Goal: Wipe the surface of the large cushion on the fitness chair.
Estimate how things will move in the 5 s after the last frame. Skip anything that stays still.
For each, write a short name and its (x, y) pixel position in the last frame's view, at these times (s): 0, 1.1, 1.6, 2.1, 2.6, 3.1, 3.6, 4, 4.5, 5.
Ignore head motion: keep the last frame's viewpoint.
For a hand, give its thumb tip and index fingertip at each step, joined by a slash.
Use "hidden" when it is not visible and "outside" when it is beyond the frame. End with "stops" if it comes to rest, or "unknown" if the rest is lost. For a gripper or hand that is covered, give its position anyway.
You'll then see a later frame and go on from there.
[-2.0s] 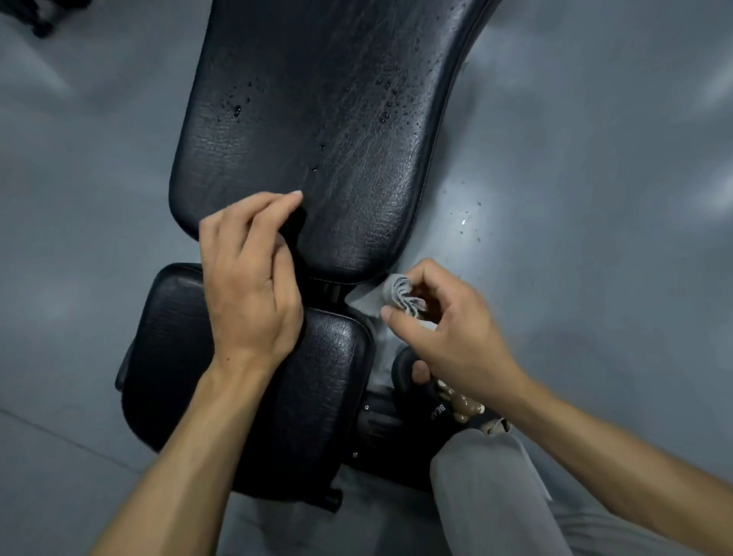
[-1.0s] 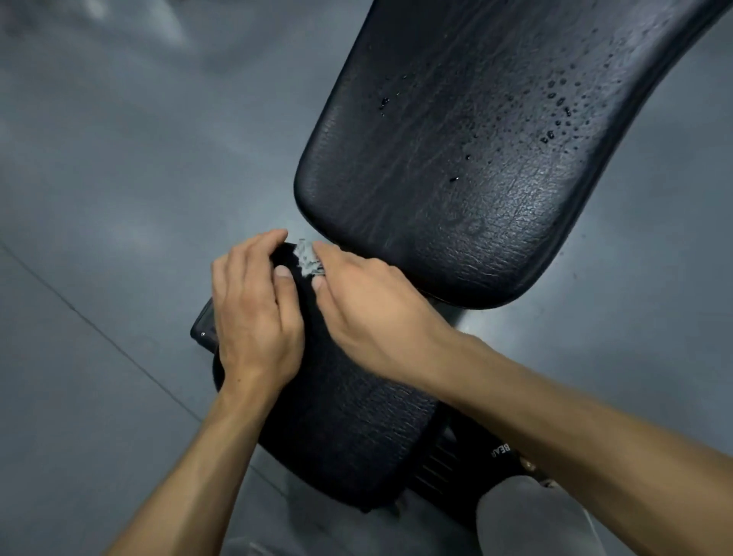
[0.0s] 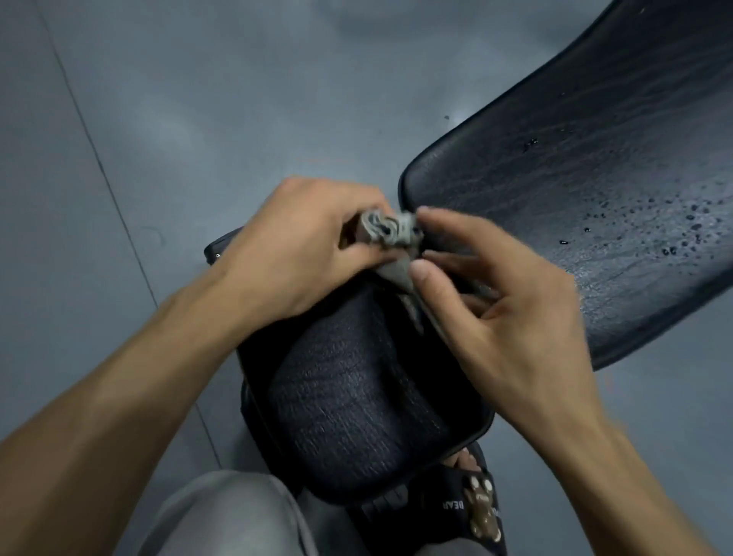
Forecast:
small grey cloth: (392, 238) (465, 298) (576, 435) (566, 354) (527, 263) (646, 172) (714, 195) outside (680, 237) (640, 256)
left hand: (394, 245)/(390, 231) (470, 296)/(462, 289) (548, 427)/(574, 423) (546, 343)/(565, 312) (463, 238)/(462, 219) (465, 235)/(471, 217) (465, 238)/(489, 212) stops
right hand: (422, 262)/(426, 218) (627, 370)/(621, 352) (626, 368)/(624, 354) (581, 346)/(581, 350) (547, 257)/(554, 268) (667, 148)/(688, 153) (726, 176)/outside outside (703, 232)/(712, 245) (674, 256)/(665, 262)

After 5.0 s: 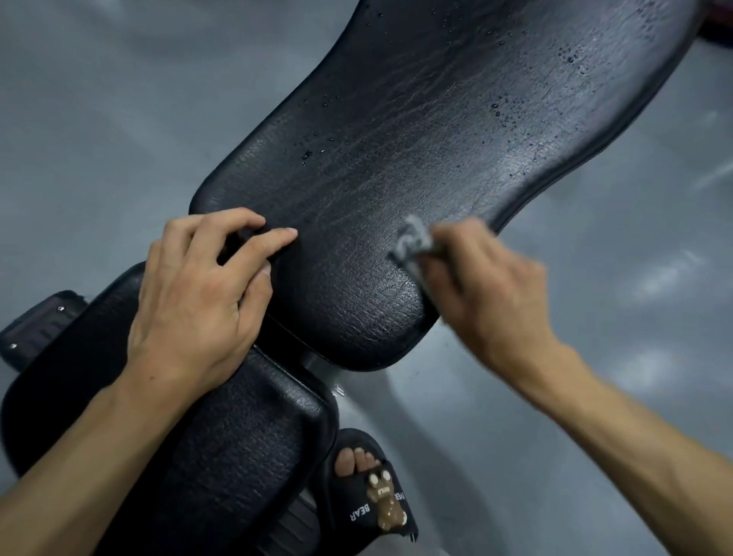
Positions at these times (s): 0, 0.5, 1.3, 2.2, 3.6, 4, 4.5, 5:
small grey cloth: (410, 243) (325, 325) (458, 171) (402, 139) (308, 110) (319, 69) (322, 58) (265, 77)
left hand: (260, 263)/(279, 229) (259, 264)/(279, 230) (259, 264)/(279, 230) (251, 264)/(271, 228) (254, 262)/(271, 226) (255, 265)/(270, 227) (248, 262)/(271, 230) (252, 265)/(267, 218)
right hand: (425, 240)/(435, 242) (349, 326)/(360, 336) (457, 154)/(483, 171) (399, 123)/(428, 135) (301, 89)/(329, 95) (303, 44)/(343, 47) (310, 35)/(344, 34) (250, 48)/(279, 51)

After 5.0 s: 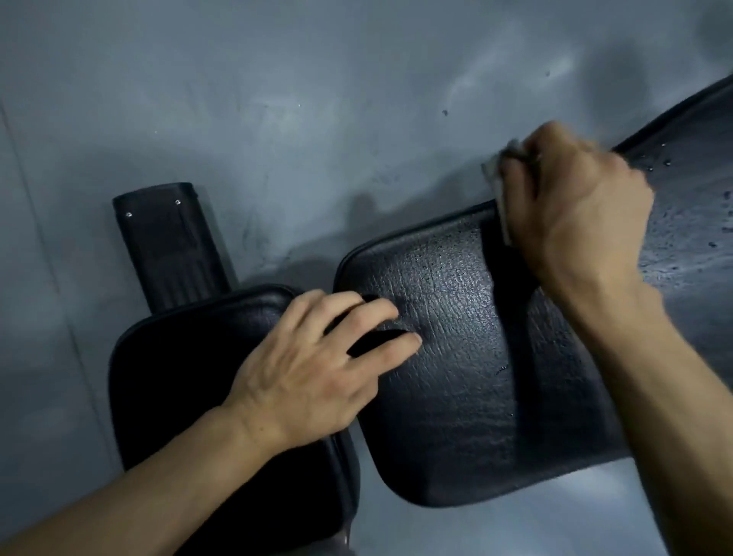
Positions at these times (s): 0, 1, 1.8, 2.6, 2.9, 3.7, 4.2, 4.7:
small grey cloth: (499, 174) (504, 157) hidden (307, 244) (432, 204) (196, 272) (240, 266) (394, 475)
left hand: (369, 352)/(409, 323) (366, 365)/(407, 329) (278, 409)/(335, 357) (271, 386)/(324, 329) (266, 374)/(309, 330) (116, 371)/(188, 348) (121, 351)/(187, 323) (328, 328)/(323, 347)
right hand: (510, 147)/(534, 156) (494, 153)/(519, 142) (517, 160)/(544, 149) (305, 233)/(332, 234) (429, 196)/(465, 199) (215, 258)/(228, 268) (245, 253)/(259, 275) (407, 499)/(401, 494)

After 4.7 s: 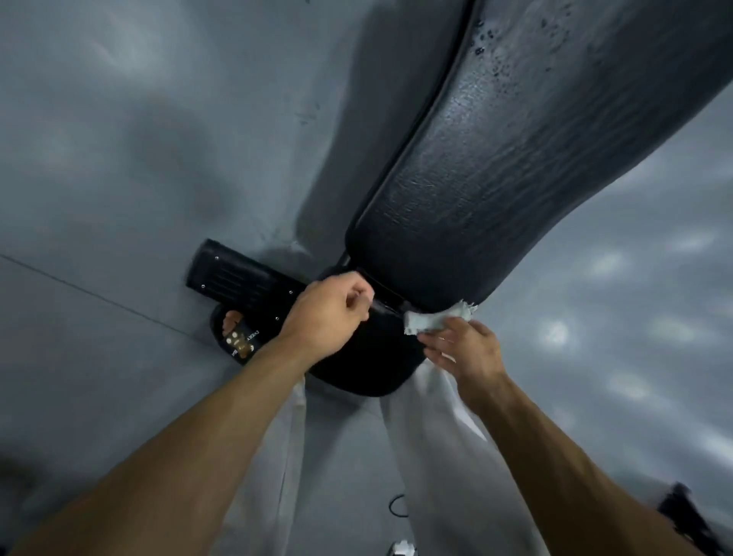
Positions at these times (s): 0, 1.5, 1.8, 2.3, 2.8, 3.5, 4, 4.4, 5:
small grey cloth: (435, 320) (541, 219) (545, 211) (592, 206) (507, 277) (448, 230) (465, 204) (512, 179) (536, 157)
left hand: (367, 293)/(371, 301) (457, 250)/(439, 267) (522, 168)/(493, 176) (537, 151)/(522, 149) (564, 152)/(552, 148) (560, 118)/(549, 115) (557, 104)/(552, 103) (533, 158)/(547, 143) (550, 138)/(537, 142)
right hand: (446, 324)/(442, 324) (550, 220)/(540, 230) (549, 222)/(551, 223) (599, 215)/(613, 215) (540, 266)/(530, 255) (470, 232)/(471, 231) (474, 218)/(482, 209) (543, 175)/(542, 172) (556, 169)/(553, 167)

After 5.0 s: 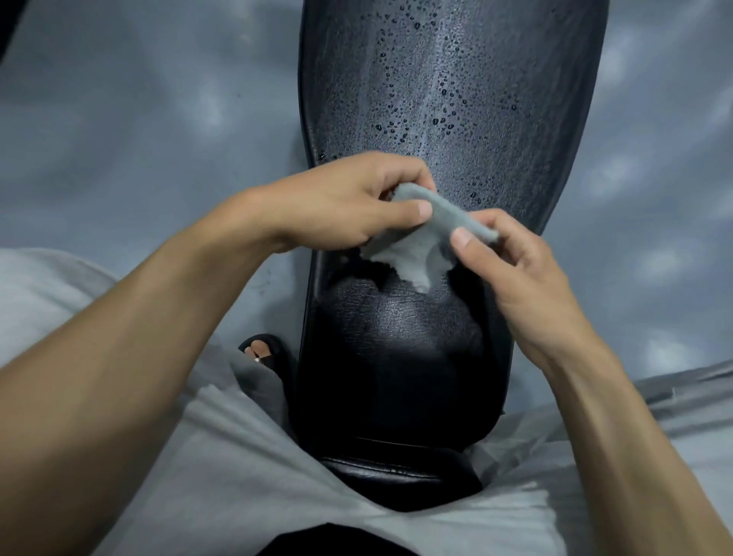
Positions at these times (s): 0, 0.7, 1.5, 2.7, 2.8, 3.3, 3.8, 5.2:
small grey cloth: (424, 235) (403, 222) hidden hidden hidden hidden hidden hidden
left hand: (424, 212)/(417, 220) (391, 227)/(405, 203) unknown
right hand: (451, 236)/(450, 235) (411, 239)/(418, 208) unknown

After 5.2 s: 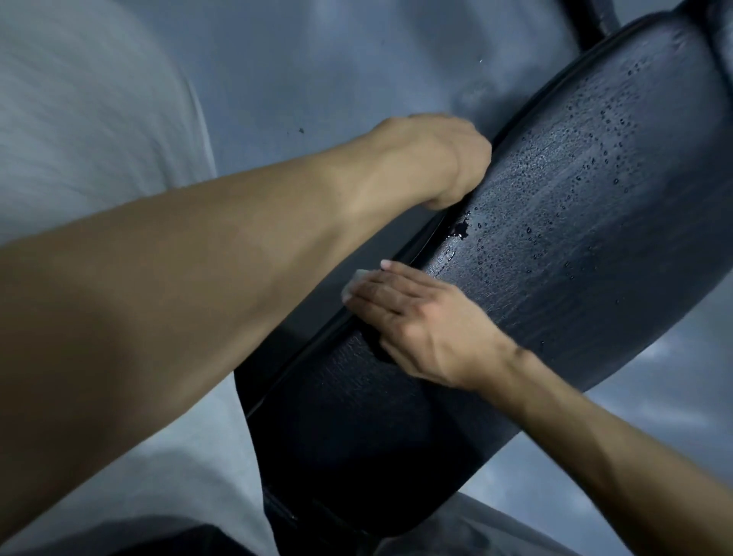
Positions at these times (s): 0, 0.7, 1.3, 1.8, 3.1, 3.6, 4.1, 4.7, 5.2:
small grey cloth: hidden hidden hidden (416, 219) hidden hidden (454, 163) (486, 137) (421, 262)

